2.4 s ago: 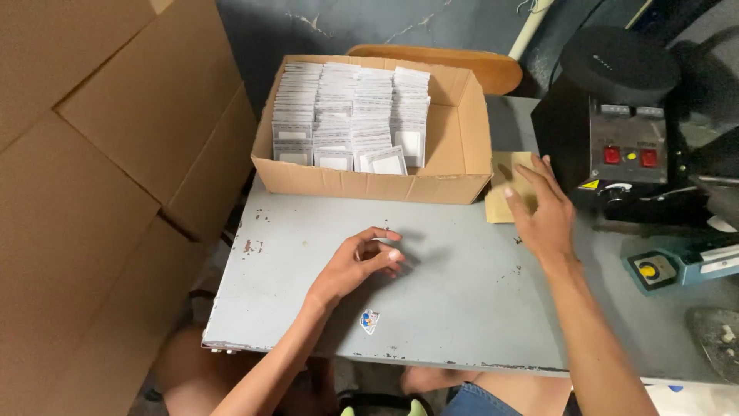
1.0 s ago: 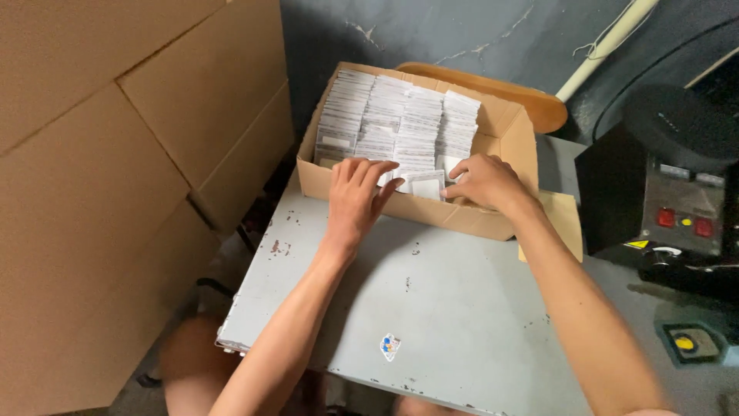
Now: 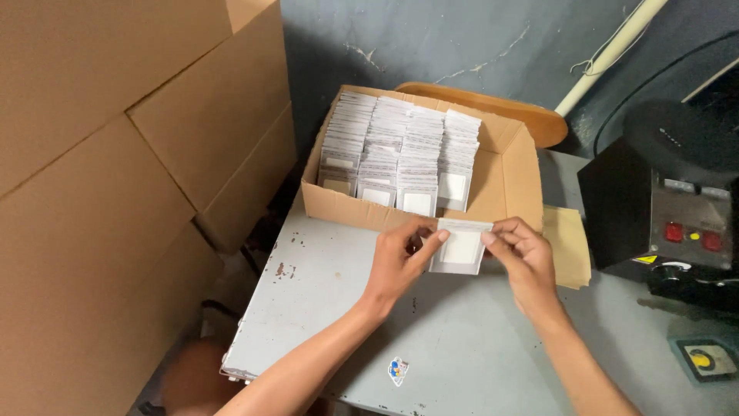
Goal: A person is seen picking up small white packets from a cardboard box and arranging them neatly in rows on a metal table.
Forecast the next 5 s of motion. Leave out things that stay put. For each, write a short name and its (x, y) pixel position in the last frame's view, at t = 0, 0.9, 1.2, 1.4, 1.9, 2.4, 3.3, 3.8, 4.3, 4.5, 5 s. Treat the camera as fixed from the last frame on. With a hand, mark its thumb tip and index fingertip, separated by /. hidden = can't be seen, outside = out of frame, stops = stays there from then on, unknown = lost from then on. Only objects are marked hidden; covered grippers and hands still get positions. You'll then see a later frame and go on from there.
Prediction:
small white packet in clear sleeve: (460, 247) (470, 268) (475, 274) (480, 268) (481, 236) (491, 247) (467, 288) (462, 284) (460, 264) stops
left hand: (446, 235)/(441, 233) (461, 247)/(460, 259) (465, 252)/(461, 267) (477, 280)/(461, 271) (474, 261)/(467, 248) (460, 240)/(473, 246) (460, 271)/(456, 275) (462, 270)/(448, 273) (463, 268)/(449, 265) (449, 263)/(438, 261) (457, 269)/(451, 259)
right hand: (483, 234)/(485, 231) (489, 253)/(484, 256) (479, 257)/(478, 264) (489, 251)/(485, 257) (484, 252)/(480, 255) (482, 256)/(490, 252) (466, 268)/(467, 249) (469, 266)/(469, 251) (469, 262)/(468, 263) (468, 259)/(469, 268) (466, 268)/(469, 265)

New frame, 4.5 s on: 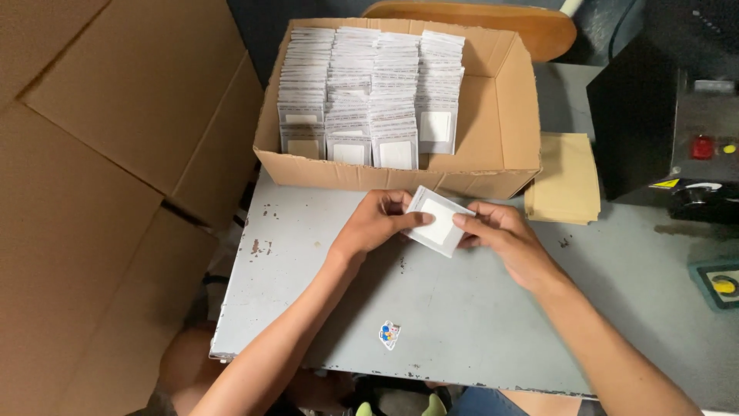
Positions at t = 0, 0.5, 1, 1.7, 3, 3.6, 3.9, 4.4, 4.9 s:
small white packet in clear sleeve: (438, 221) (438, 220) (442, 211) (567, 236) (565, 255) stops
small white packet in clear sleeve: (395, 154) (395, 154) (395, 154) (395, 154) (395, 154) (391, 153) (399, 153) (437, 106) (438, 231)
left hand: (429, 220)/(418, 219) (438, 228)/(432, 216) (440, 234)/(437, 221) (428, 214)/(430, 211) (349, 174)/(353, 165) (348, 163)/(353, 162) (345, 161)/(351, 163) (344, 164)/(350, 158) (436, 218)/(427, 218)
right hand: (449, 215)/(451, 224) (450, 224)/(453, 219) (451, 221)/(454, 213) (596, 254)/(613, 225) (554, 262)/(562, 244) (392, 169)/(414, 148) (398, 160)/(414, 149) (456, 102)/(469, 90) (452, 228)/(459, 205)

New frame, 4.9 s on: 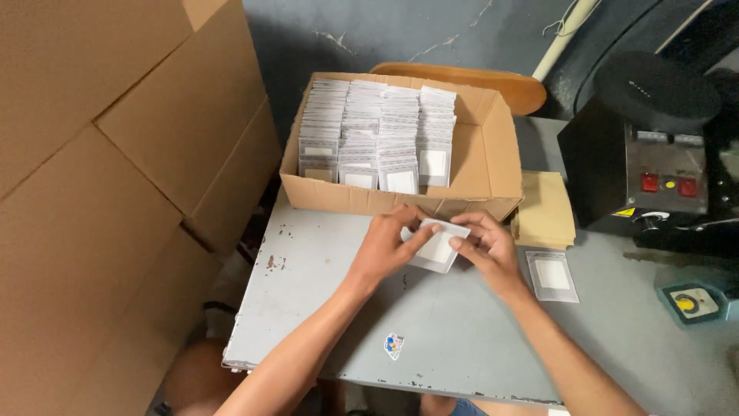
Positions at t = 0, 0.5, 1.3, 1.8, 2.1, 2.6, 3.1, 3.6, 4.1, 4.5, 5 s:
small white packet in clear sleeve: (436, 245) (441, 248) (442, 226) (441, 215) (442, 220) (440, 232) (455, 234) (440, 268) (434, 270) (434, 266) (437, 260)
left hand: (437, 228)/(428, 229) (442, 224)/(439, 230) (443, 228)/(434, 218) (434, 238)/(431, 206) (433, 247)/(434, 219) (429, 223)/(417, 251) (423, 203)/(431, 242) (435, 252)/(428, 252) (435, 248)/(428, 261) (435, 250)/(430, 258) (433, 257)/(428, 261)
right hand: (449, 241)/(455, 222) (452, 227)/(448, 234) (446, 235)/(447, 232) (456, 227)/(446, 224) (447, 239)/(445, 231) (458, 225)/(453, 248) (455, 243)/(458, 232) (447, 243)/(444, 226) (442, 250)/(442, 233) (443, 245)/(443, 225) (446, 243)/(445, 225)

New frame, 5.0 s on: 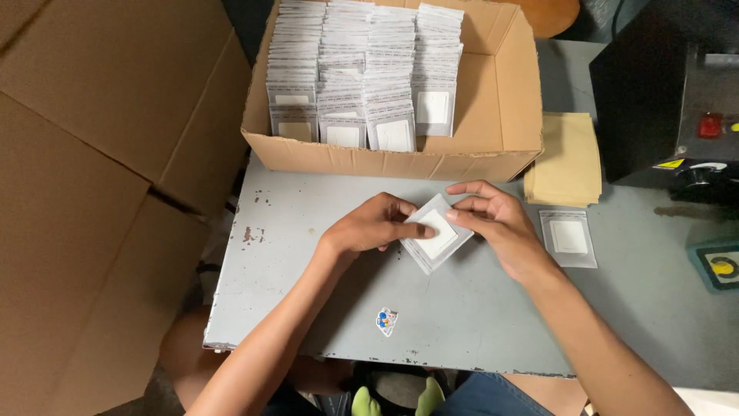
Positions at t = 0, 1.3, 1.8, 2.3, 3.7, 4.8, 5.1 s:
small white packet in clear sleeve: (435, 233) (443, 205) (465, 220) (510, 232) (522, 233) stops
left hand: (430, 234)/(425, 237) (434, 221)/(420, 228) (432, 217)/(433, 231) (457, 238)/(456, 236) (515, 262)/(520, 225) (510, 260)/(518, 223) (510, 260)/(517, 223)
right hand: (447, 215)/(447, 191) (459, 208)/(473, 201) (489, 223)/(493, 217) (553, 227)/(558, 225) (578, 272)/(583, 243) (574, 270)/(577, 239) (573, 270)/(575, 239)

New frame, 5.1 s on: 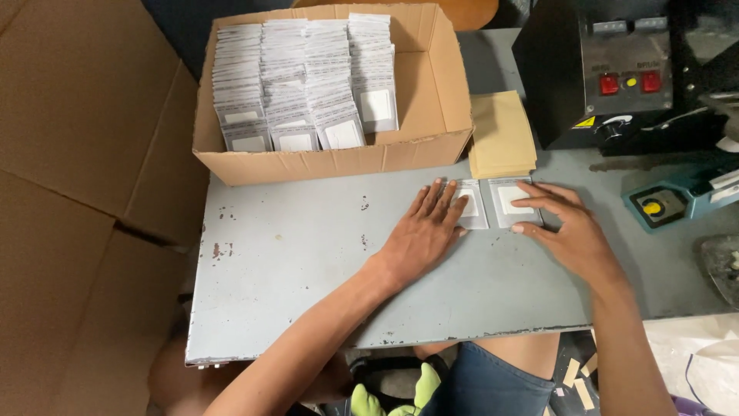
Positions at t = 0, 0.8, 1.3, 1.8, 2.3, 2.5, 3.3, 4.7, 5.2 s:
small white packet in clear sleeve: (466, 205) (451, 212) stops
small white packet in clear sleeve: (342, 133) (342, 133) (342, 133) (352, 131) (375, 168) (399, 192) (399, 187) (378, 157) (402, 164)
left hand: (463, 232)/(464, 198) (404, 186)/(383, 133) (270, 145)/(253, 125) (268, 147)/(260, 127) (351, 167)/(342, 160) (382, 173)/(378, 181) (379, 163)/(383, 178) (371, 154)/(367, 163) (407, 175)/(391, 169)
right hand: (517, 231)/(515, 203) (530, 195)/(533, 186) (344, 139)/(363, 124) (359, 133)/(367, 117) (386, 155)/(398, 146) (407, 170)/(408, 168) (414, 160)/(411, 167) (407, 179)/(409, 150) (405, 169)/(408, 163)

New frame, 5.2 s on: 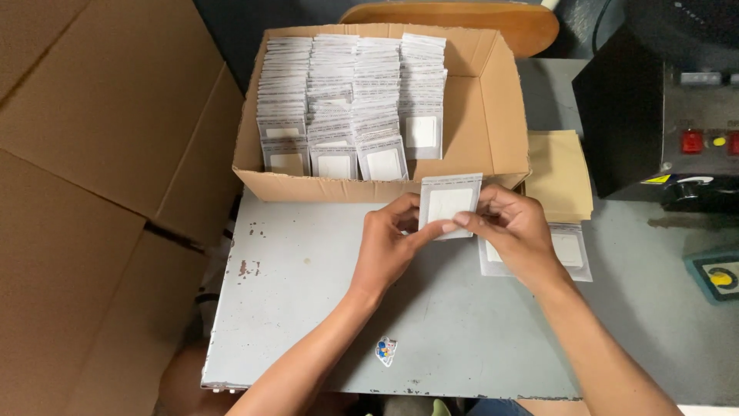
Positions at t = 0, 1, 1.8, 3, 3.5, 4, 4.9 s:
small white packet in clear sleeve: (449, 207) (456, 204) (455, 243) (433, 243) (424, 247) (438, 244) (444, 251)
left hand: (457, 225)/(439, 214) (445, 216)/(434, 206) (440, 223)/(431, 194) (434, 239)/(425, 242) (435, 243)/(424, 239) (431, 255)/(424, 226) (441, 288)/(445, 240)
right hand: (454, 216)/(457, 208) (453, 208)/(453, 208) (456, 221)/(453, 221) (452, 236)/(448, 208) (445, 240)/(449, 253) (460, 244)/(456, 219) (501, 279)/(488, 235)

